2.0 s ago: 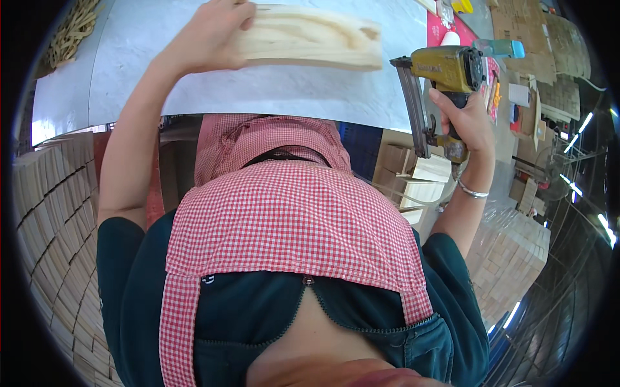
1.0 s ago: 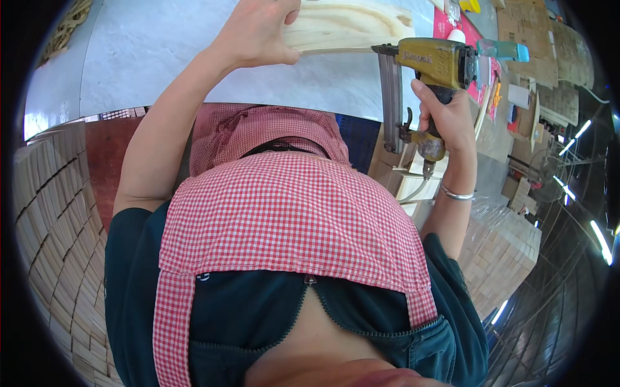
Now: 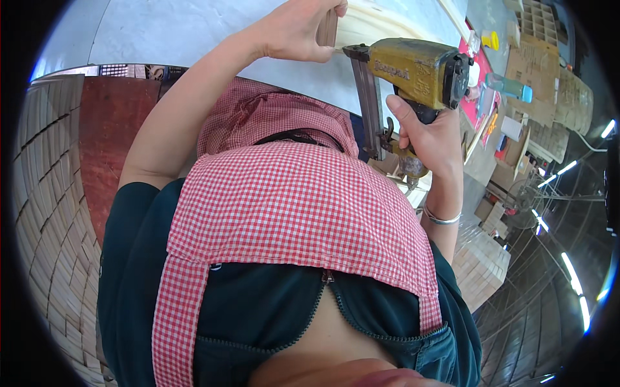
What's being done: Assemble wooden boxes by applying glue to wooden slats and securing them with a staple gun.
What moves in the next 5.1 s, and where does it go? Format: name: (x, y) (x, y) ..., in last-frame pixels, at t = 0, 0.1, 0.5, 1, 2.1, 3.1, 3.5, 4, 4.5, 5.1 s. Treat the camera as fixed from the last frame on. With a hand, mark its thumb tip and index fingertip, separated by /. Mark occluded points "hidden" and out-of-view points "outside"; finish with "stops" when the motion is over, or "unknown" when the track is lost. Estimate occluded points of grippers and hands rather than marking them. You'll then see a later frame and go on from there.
wooden box: (373, 25) (372, 25) (369, 25) (357, 20) (363, 31) (386, 43) (389, 44) outside outside hidden
yellow pneumatic staple gun: (412, 85) (413, 86) (418, 80) (414, 57) (424, 14) (465, 42) (467, 44) (470, 112) (449, 95) hidden
left hand: (327, 53)/(336, 19) (328, 53)/(336, 19) (333, 54)/(338, 17) (338, 53)/(339, 16) (337, 48)/(316, 20) (371, 59)/(383, 31) (368, 58)/(384, 30) outside (240, 29)/(245, 5) unknown
right hand: (391, 102)/(396, 98) (390, 102)/(395, 99) (389, 96)/(397, 95) (391, 74)/(399, 73) (409, 31)/(416, 36) (451, 53)/(454, 64) (458, 55)/(460, 67) (457, 126)/(469, 120) (437, 90)/(453, 90) (245, 65)/(241, 29)

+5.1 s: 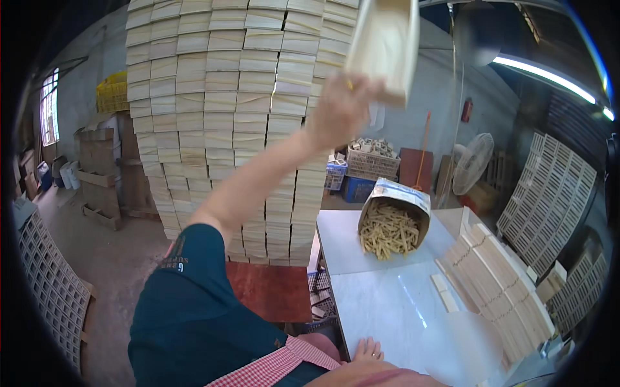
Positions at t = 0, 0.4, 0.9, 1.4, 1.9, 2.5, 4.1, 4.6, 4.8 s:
wooden box: (386, 46) outside outside hidden hidden hidden hidden hidden hidden
folding wooden slat frame: (447, 295) (447, 295) (447, 295) (447, 295) (457, 346) (443, 360) (402, 360) stops
left hand: (364, 101)/(386, 83) outside outside (424, 157)/(426, 143) (431, 290)/(446, 290) (391, 307)/(394, 307) (396, 337)/(401, 328) (359, 344)/(392, 324) (357, 343)/(391, 325)
right hand: (345, 358)/(363, 343) (342, 355)/(346, 343) (354, 290)/(356, 276) (428, 376)/(441, 368) outside outside (388, 369)/(397, 369) outside outside

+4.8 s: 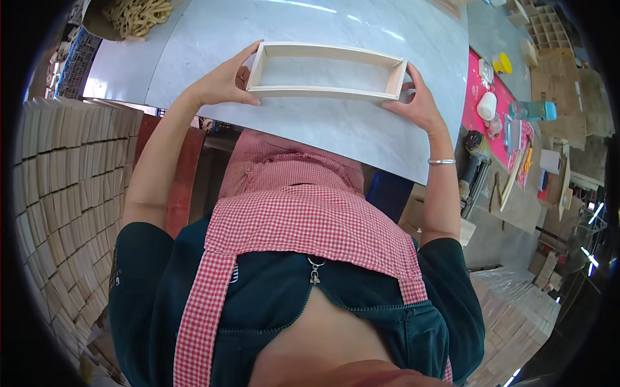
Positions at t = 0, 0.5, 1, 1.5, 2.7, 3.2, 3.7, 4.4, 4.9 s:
folding wooden slat frame: (327, 72) (323, 71) (353, 78) (349, 79) (349, 79) (349, 77) (350, 73) (358, 86) (348, 87)
tan rubber band: hidden hidden hidden hidden (357, 51) (341, 93) (342, 90) (346, 106) (340, 113)
left hand: (254, 106)/(262, 47) (254, 101)/(258, 43) (283, 101)/(299, 42) (178, 3)/(179, 2) (264, 89)/(268, 46) (274, 88)/(266, 75) (275, 65)/(279, 56) (289, 50)/(292, 57) (298, 61)/(294, 43)
right hand: (384, 106)/(403, 64) (385, 109)/(395, 63) (410, 128)/(426, 88) (423, 136)/(440, 104) (419, 125)/(445, 108) (404, 125)/(419, 135) (415, 114)/(419, 119) (427, 100)/(423, 107) (334, 63)/(346, 56)

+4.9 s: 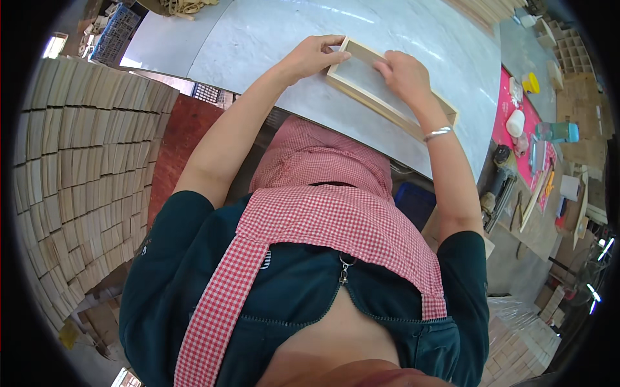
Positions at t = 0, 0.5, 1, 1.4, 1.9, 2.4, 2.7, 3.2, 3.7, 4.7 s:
folding wooden slat frame: (390, 89) (388, 91) (387, 94) (392, 95) (382, 96) (401, 96) (397, 91) (397, 86) (396, 87) (393, 81)
white glue bottle with red nozzle: (515, 122) (515, 122) (515, 122) (515, 122) (515, 122) (518, 121) (524, 124) (397, 97) (395, 81) (442, 92)
left hand: (346, 57)/(342, 42) (348, 54)/(344, 43) (339, 35)/(339, 39) (324, 61)/(323, 50) (314, 84)/(316, 66) (373, 119)/(383, 109) (392, 113)/(405, 107) (392, 138)/(399, 119) (395, 139)/(403, 119) (393, 141)/(409, 113)
right hand: (380, 64)/(390, 60) (377, 59)/(382, 55) (454, 109)/(448, 116) (448, 140)/(446, 140) (450, 136)/(455, 131) (511, 113)/(519, 128) (521, 126)/(527, 133) (397, 105)/(421, 85) (391, 89)/(417, 69) (437, 96)/(464, 86)

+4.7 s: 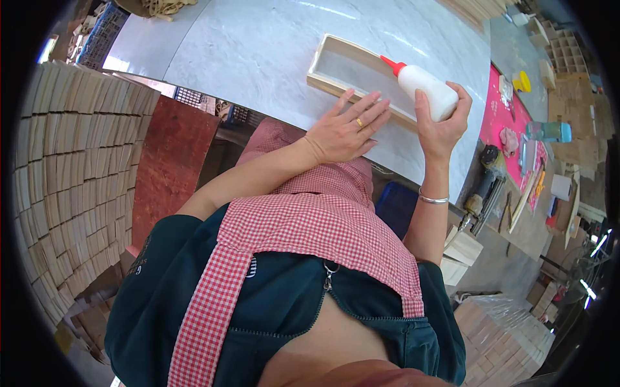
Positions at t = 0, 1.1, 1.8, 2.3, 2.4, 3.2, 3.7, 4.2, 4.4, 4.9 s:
white glue bottle with red nozzle: (424, 90) (473, 154) (388, 124) (389, 123) (403, 131) (468, 183) (512, 119) hidden hidden hidden
left hand: (373, 142)/(390, 113) (371, 139)/(387, 109) (369, 140)/(383, 120) (372, 142)/(380, 123) (373, 140)/(379, 120) (371, 138)/(377, 118) (361, 143)/(368, 123) (349, 135)/(360, 117) (351, 133)/(363, 116) (355, 133)/(365, 113)
right hand: (419, 95)/(448, 84) (467, 153)/(492, 154) (384, 131)/(418, 115) (384, 125)/(418, 111) (399, 133)/(431, 123) (464, 181)/(486, 182) (506, 119)/(515, 129) (508, 161)/(510, 169) (478, 246)/(472, 257) (459, 227)/(452, 242)

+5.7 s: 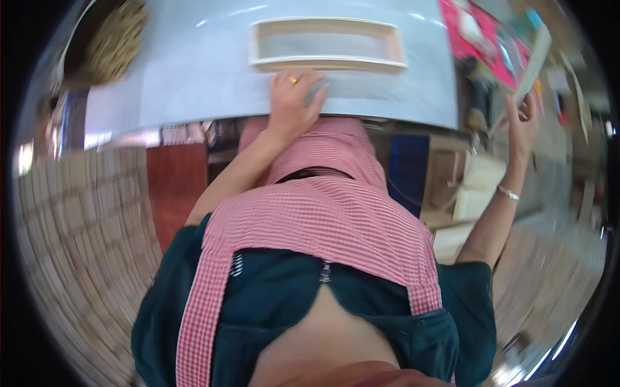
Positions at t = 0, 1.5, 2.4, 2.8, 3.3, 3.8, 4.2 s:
yellow pneumatic staple gun: (479, 93) (479, 93) (479, 93) (479, 93) (483, 82) (467, 86) (461, 78)
folding wooden slat frame: (327, 45) (315, 68) (328, 69) (329, 71) (329, 68) (334, 73) (336, 74)
thin wooden panel: (532, 64) (315, 42) (331, 44) (331, 45) (328, 46) (330, 52) (333, 53)
left hand: (324, 92)/(321, 76) (256, 70)/(251, 66) (249, 73)/(244, 68) (251, 70)/(242, 61) (375, 69)/(367, 41) (373, 71)/(363, 50) (374, 75)/(366, 54)
right hand: (504, 98)/(519, 96) (353, 58)/(344, 21) (408, 73)/(411, 75) (425, 79)/(427, 74) (477, 97)/(487, 101) (458, 98)/(466, 111) (451, 95)/(461, 109)

